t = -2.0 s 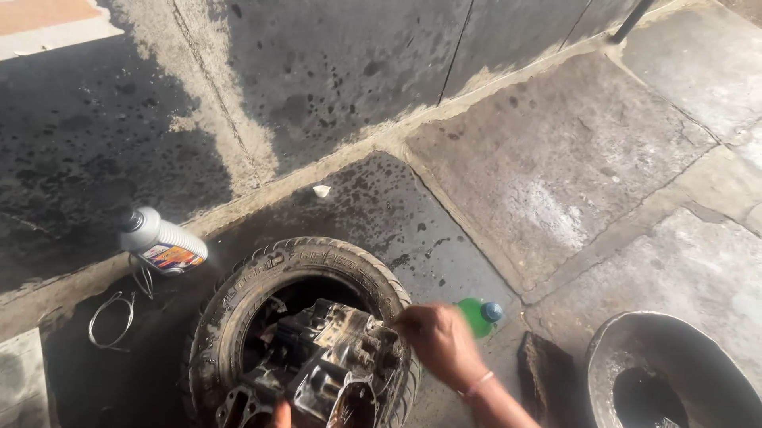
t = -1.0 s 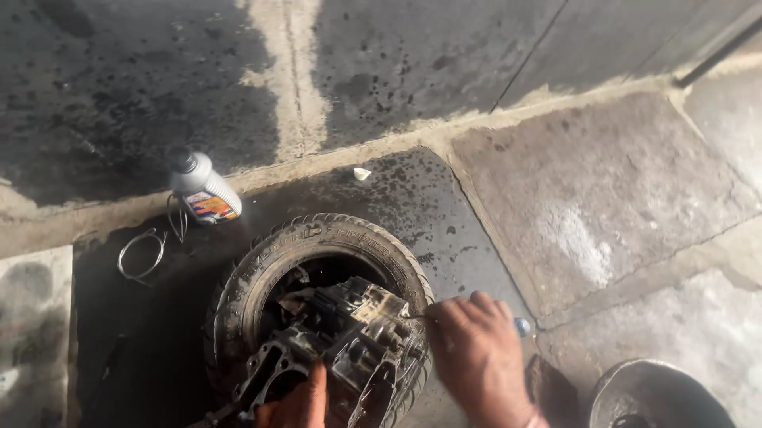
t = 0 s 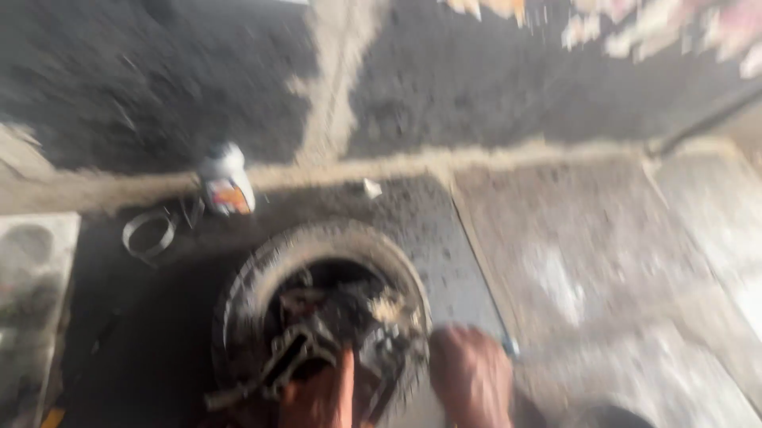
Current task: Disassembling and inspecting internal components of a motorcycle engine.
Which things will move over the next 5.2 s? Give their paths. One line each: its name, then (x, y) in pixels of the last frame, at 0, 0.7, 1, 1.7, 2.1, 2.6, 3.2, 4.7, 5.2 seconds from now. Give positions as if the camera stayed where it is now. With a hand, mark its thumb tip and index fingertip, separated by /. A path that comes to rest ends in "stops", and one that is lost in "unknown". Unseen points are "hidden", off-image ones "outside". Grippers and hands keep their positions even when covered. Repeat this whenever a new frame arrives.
metal engine crankcase: (348, 354) (345, 348) (342, 350) (343, 347) (340, 348) (341, 347) (341, 349) hidden (311, 349)
left hand: (357, 401)/(341, 342) (356, 414)/(338, 338) (350, 418)/(333, 342) (343, 416)/(331, 340) (347, 411)/(326, 342) (348, 414)/(327, 345) (342, 410)/(330, 338) unknown
right hand: (436, 339)/(436, 341) (424, 353)/(425, 349) (421, 354)/(424, 350) (427, 351)/(428, 349) (435, 358)/(436, 356) (431, 377)/(426, 368) (413, 372)/(419, 375) (430, 366)/(434, 360) (432, 364)/(431, 358)

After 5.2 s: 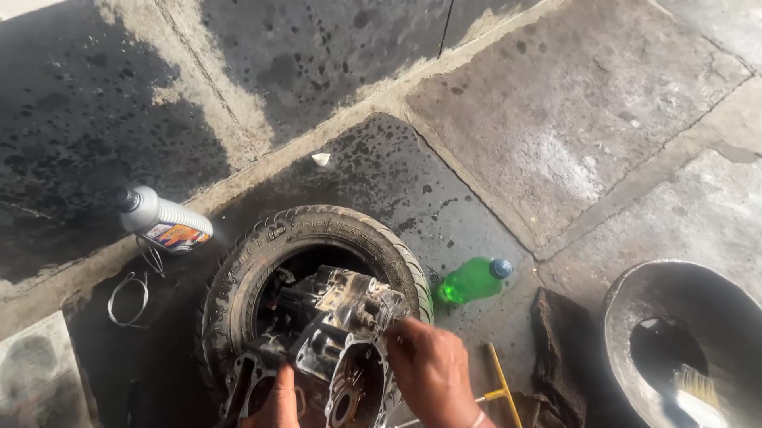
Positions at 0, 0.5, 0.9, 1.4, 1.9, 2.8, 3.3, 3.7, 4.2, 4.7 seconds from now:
thin metal scraper tool: (383, 333) (384, 340) (377, 342) (386, 333) (396, 337) (392, 343) (382, 350) (389, 337) (411, 308) (391, 334)
left hand: (292, 391)/(282, 372) (314, 416)/(276, 359) (313, 412)/(281, 345) (317, 407)/(274, 346) (319, 415)/(279, 348) (321, 417)/(282, 349) (315, 417)/(276, 353) (316, 420)/(276, 352) (319, 415)/(272, 344) (318, 418)/(278, 352)
right hand: (395, 342)/(395, 335) (399, 346)/(398, 338) (388, 345)/(391, 338) (394, 345)/(396, 340) (396, 342)/(396, 336) (402, 337)/(404, 336) (389, 348)/(392, 345) (391, 347)/(392, 346) (418, 315)/(420, 316) (398, 338)/(399, 334)

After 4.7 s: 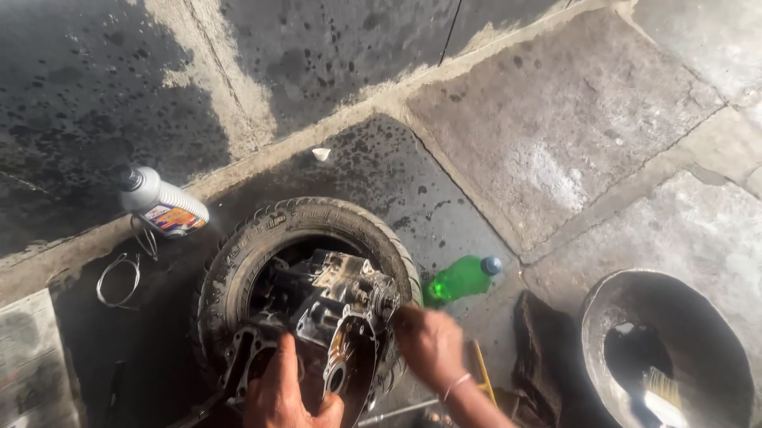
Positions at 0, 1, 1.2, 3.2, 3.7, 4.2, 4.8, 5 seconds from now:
thin metal scraper tool: (391, 316) (402, 304) (397, 306) (405, 286) (400, 280) (402, 290) (397, 291) (391, 294)
right hand: (397, 320)/(398, 317) (403, 305)/(405, 304) (403, 310)/(404, 307) (412, 292)/(410, 291) (406, 287)/(410, 292) (412, 298)/(407, 292) (405, 293)/(407, 293) (398, 295)/(400, 300)

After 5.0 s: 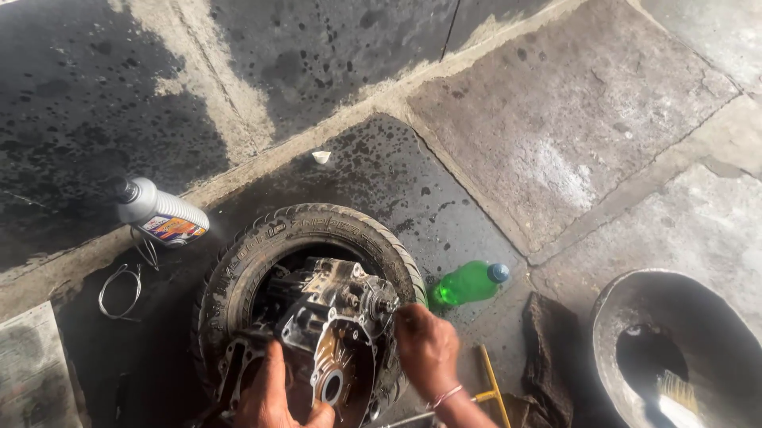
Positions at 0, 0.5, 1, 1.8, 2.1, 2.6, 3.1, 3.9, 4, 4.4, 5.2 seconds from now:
thin metal scraper tool: (391, 313) (387, 318) (383, 323) (389, 321) (379, 337) (389, 326) (375, 336) (384, 322) (375, 330) (385, 316) hidden
left hand: (308, 402)/(272, 336) (314, 397)/(270, 333) (309, 406)/(272, 336) (312, 409)/(275, 337) (317, 413)/(277, 338) (316, 413)/(277, 339) (307, 410)/(272, 339) (308, 403)/(269, 334) (307, 407)/(269, 333) (310, 397)/(269, 329) (298, 363)/(249, 311)
right hand: (398, 313)/(400, 319) (414, 326)/(415, 332) (388, 329)/(387, 328) (401, 329)/(406, 333) (383, 344)/(383, 344) (393, 334)/(396, 334) (379, 339)/(383, 337) (389, 327)/(393, 323) (379, 333)/(383, 327) (391, 319)/(394, 318) (401, 309)/(401, 310)

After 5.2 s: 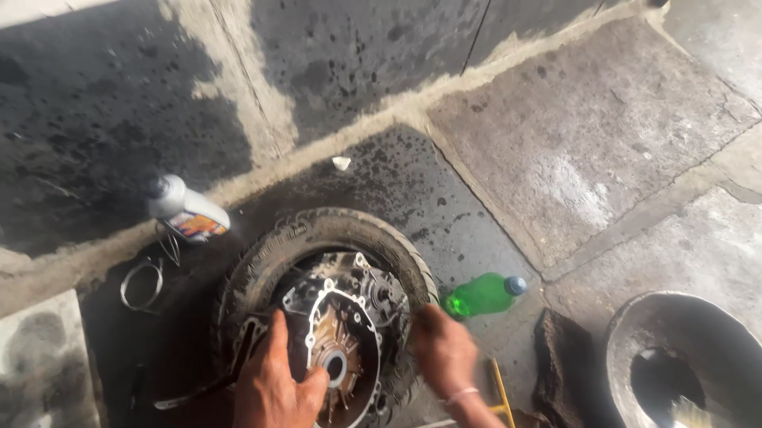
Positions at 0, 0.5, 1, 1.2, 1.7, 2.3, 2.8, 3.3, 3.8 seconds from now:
metal engine crankcase: (326, 340) (331, 365) (342, 417) (358, 407) outside (453, 421) (451, 402) (435, 352) (361, 386)
left hand: (319, 364)/(272, 310) (334, 395)/(292, 324) outside outside (380, 347)/(346, 343) (422, 354)/(419, 358) (454, 386)/(452, 381) (378, 281)/(391, 262) (333, 338)/(324, 318)
right hand: (418, 317)/(418, 318) (460, 326)/(466, 347) (396, 414)/(397, 410) (430, 418)/(421, 404) outside/(493, 416) (569, 414)/(529, 398) (545, 409)/(525, 401) (555, 400)/(529, 361) (369, 390)/(381, 400)

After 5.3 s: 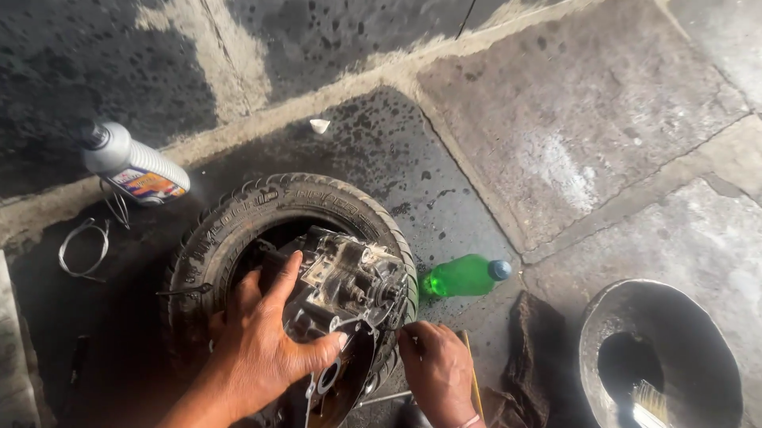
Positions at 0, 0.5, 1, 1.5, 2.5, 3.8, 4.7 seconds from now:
left hand: (341, 344)/(289, 254) (342, 351)/(292, 253) (337, 360)/(291, 261) (336, 358)/(289, 258) (334, 348)/(291, 255) (342, 351)/(292, 254) (331, 352)/(289, 257)
right hand: (399, 334)/(406, 333) (396, 342)/(397, 340) (403, 341)/(402, 343) (402, 353)/(407, 352) (394, 368)/(400, 371) (397, 357)/(402, 356) (409, 342)/(409, 347)

